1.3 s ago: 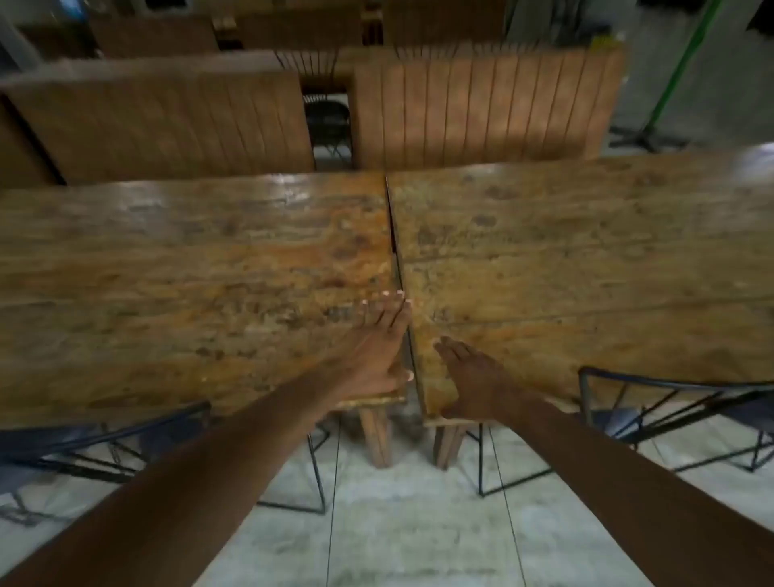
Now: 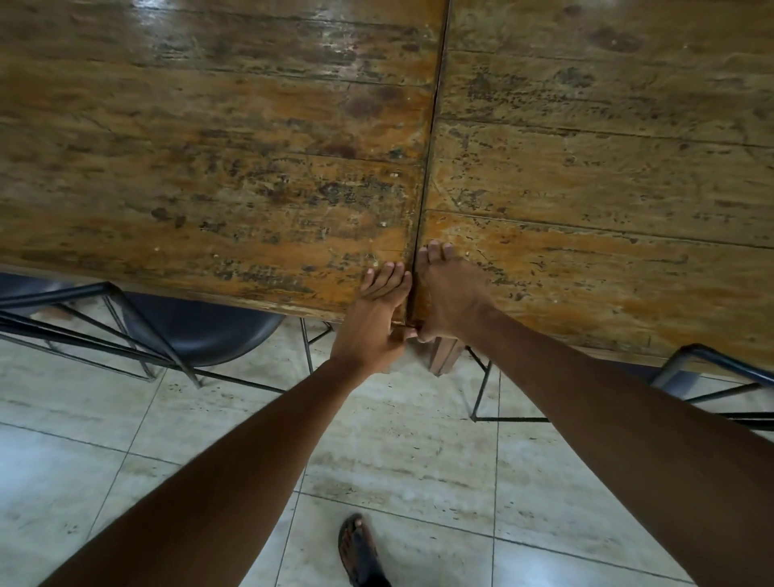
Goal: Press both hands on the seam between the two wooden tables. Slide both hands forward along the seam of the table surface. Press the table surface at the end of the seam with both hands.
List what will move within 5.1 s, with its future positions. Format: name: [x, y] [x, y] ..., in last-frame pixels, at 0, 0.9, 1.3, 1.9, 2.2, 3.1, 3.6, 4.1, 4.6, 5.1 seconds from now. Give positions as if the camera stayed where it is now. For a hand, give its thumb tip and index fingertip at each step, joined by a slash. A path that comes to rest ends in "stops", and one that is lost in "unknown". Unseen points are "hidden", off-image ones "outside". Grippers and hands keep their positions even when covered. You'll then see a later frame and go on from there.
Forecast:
yellowish-brown wooden table: [611, 169] [586, 112] hidden hidden hidden hidden hidden hidden hidden hidden
worn wooden table with ring-shaped knot: [193, 145] outside outside outside outside outside outside outside outside outside
left hand: [430, 321]/[408, 276] [190, 178]/[179, 100] outside outside outside outside outside outside outside outside
right hand: [415, 343]/[428, 252] [210, 178]/[223, 98] outside outside outside outside outside outside outside outside

